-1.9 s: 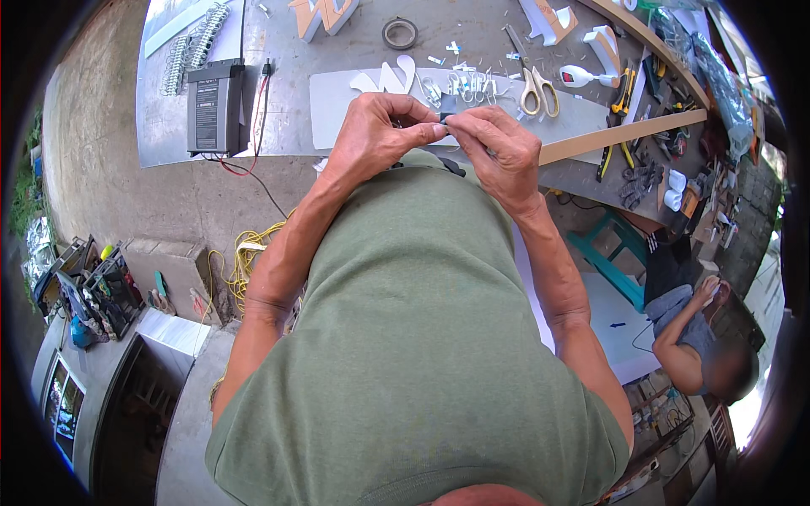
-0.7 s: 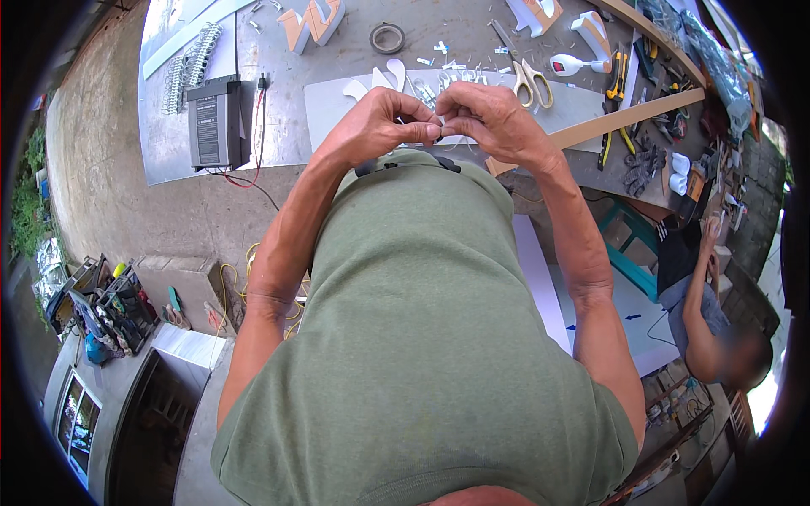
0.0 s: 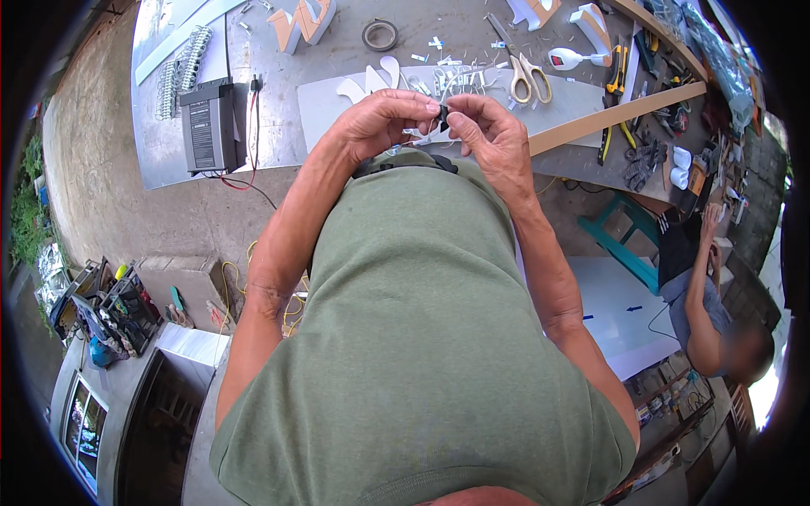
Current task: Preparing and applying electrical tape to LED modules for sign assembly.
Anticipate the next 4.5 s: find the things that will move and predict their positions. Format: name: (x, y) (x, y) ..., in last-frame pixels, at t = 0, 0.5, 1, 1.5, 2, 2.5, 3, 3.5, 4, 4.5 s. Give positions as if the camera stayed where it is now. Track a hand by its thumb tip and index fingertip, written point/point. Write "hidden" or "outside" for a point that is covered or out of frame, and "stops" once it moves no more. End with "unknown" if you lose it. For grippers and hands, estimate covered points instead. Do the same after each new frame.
piece of black electrical tape: (443, 118) (448, 124) (447, 122) (445, 132) (445, 136) (445, 136) (446, 126) (449, 133) stops
left hand: (429, 111)/(435, 111) (436, 117)/(442, 116) (440, 116)/(443, 116) (437, 131)/(440, 130) (440, 134)/(442, 132) (439, 138)/(444, 137) (437, 123)/(441, 123) (439, 134)/(443, 129) stops
right hand: (450, 118)/(449, 108) (461, 118)/(449, 122) (467, 126)/(460, 117) (458, 123)/(454, 112) (452, 126)/(450, 129) (458, 118)/(449, 115) (452, 126)/(446, 120) (451, 135)/(454, 132) (452, 139)/(455, 138) (452, 139)/(453, 140)

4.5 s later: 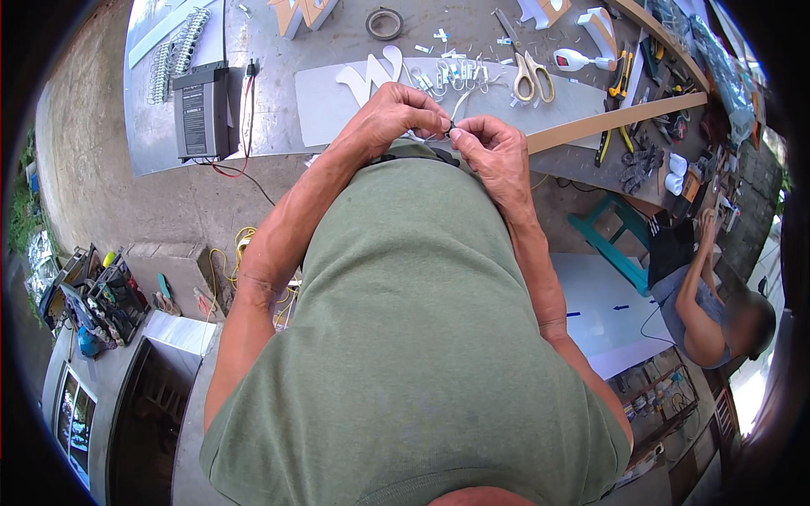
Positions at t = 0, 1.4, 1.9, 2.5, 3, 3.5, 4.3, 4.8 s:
piece of black electrical tape: (452, 128) (457, 145) (472, 138) (468, 134) (464, 147) (460, 127) (446, 122) (439, 124)
left hand: (439, 128)/(445, 124) (455, 144)/(453, 145) (448, 133)/(458, 125) (449, 137)/(457, 123) (457, 153)/(460, 135) (454, 138)/(454, 126) (442, 131)/(439, 140) (439, 130)/(438, 143)
right hand: (453, 133)/(454, 134) (467, 147)/(460, 136) (483, 134)/(480, 125) (478, 135)/(473, 123) (477, 142)/(475, 134) (472, 139)/(471, 126) (461, 138)/(463, 128) (455, 144)/(448, 133)

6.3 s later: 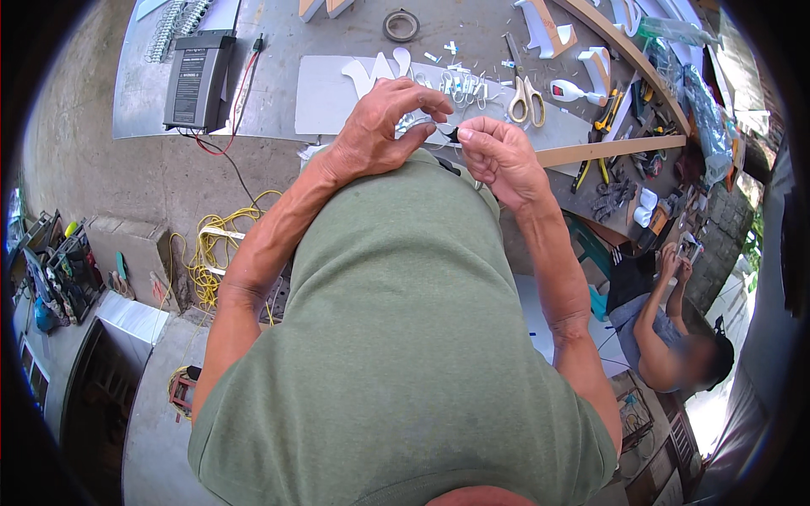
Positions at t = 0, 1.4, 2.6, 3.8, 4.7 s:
piece of black electrical tape: (454, 134) (461, 111) (458, 118) (446, 138) (455, 178)
left hand: (430, 129)/(447, 109) (441, 134)/(450, 127) (440, 115)/(439, 119) (442, 141)/(437, 141) (449, 172)/(447, 173)
right hand: (465, 134)/(462, 138) (476, 114)/(470, 108) (472, 118)/(463, 112) (453, 141)/(448, 133) (464, 175)/(462, 178)

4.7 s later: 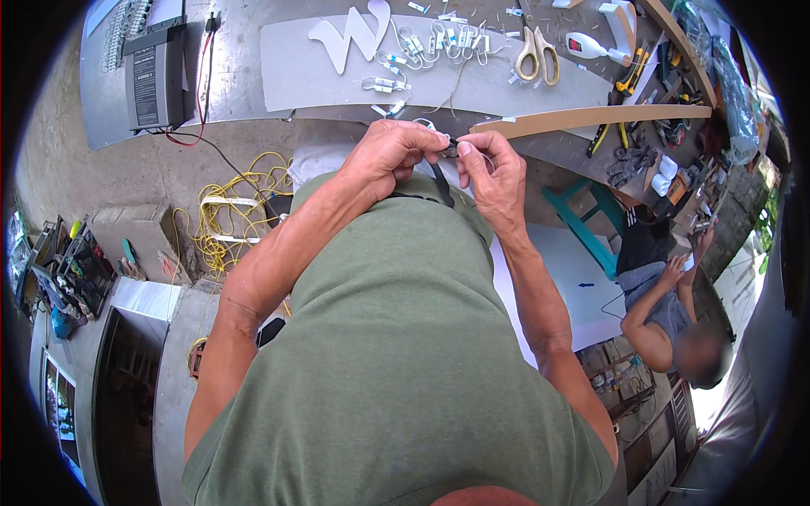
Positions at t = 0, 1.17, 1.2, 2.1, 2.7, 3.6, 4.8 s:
piece of black electrical tape: (452, 148) (439, 151) (439, 150) (472, 134) (462, 128) (457, 131) (450, 147)
left hand: (444, 142)/(442, 142) (436, 143)/(427, 147) (435, 143)/(428, 146) (453, 152)/(458, 135) (461, 137)/(450, 132) (456, 142)/(451, 138) (438, 148)/(450, 139)
right hand: (462, 144)/(460, 147) (446, 162)/(451, 152) (447, 161)/(452, 152) (475, 148)/(476, 147) (465, 145)/(476, 144) (468, 150)/(470, 143) (458, 150)/(463, 146)

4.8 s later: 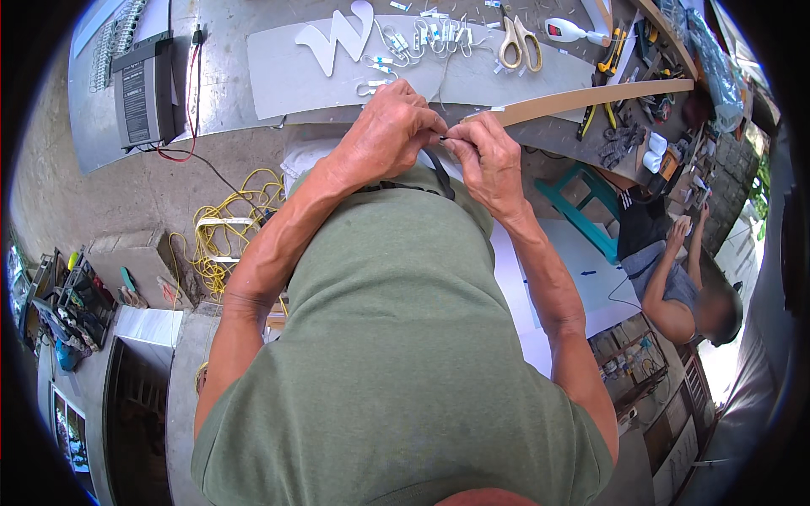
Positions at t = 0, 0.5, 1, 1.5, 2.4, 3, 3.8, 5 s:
piece of black electrical tape: (443, 138) (443, 155) (440, 150) (441, 153) (453, 137) (459, 131) (447, 134) (447, 133)
left hand: (431, 140)/(442, 130) (434, 153)/(439, 148) (432, 146)/(437, 150) (433, 150)/(436, 147) (438, 146)/(440, 123) (443, 139)/(448, 126) (429, 136)/(430, 133) (438, 142)/(442, 80)
right hand: (451, 141)/(456, 136) (450, 156)/(452, 142) (454, 150)/(445, 135) (456, 152)/(444, 138) (463, 140)/(458, 126) (466, 137)/(464, 122) (456, 137)/(457, 128) (453, 138)/(459, 138)

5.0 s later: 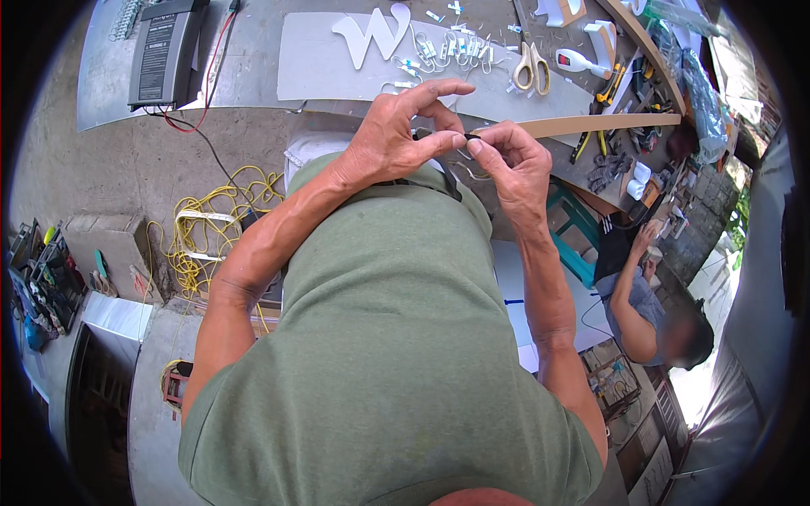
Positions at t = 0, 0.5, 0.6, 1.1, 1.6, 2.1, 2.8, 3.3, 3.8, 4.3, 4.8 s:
piece of black electrical tape: (470, 138) (465, 131) (464, 132) (461, 132) (454, 139) (456, 145) stops
left hand: (461, 144)/(473, 88) (452, 135)/(455, 81) (449, 135)/(450, 82) (452, 140)/(453, 84) (443, 139)/(467, 89) (444, 147)/(468, 103) (437, 148)/(451, 114) (435, 146)/(453, 103) (442, 153)/(470, 115) (444, 148)/(471, 111) (435, 146)/(459, 98)
right hand: (473, 143)/(478, 145) (459, 148)/(471, 138) (461, 146)/(478, 130) (470, 147)/(471, 133) (462, 147)/(465, 136) (462, 151)/(468, 136) (458, 154)/(458, 143) (455, 153)/(454, 141) (458, 153)/(456, 140) (458, 155)/(456, 144) (465, 141)/(460, 131)

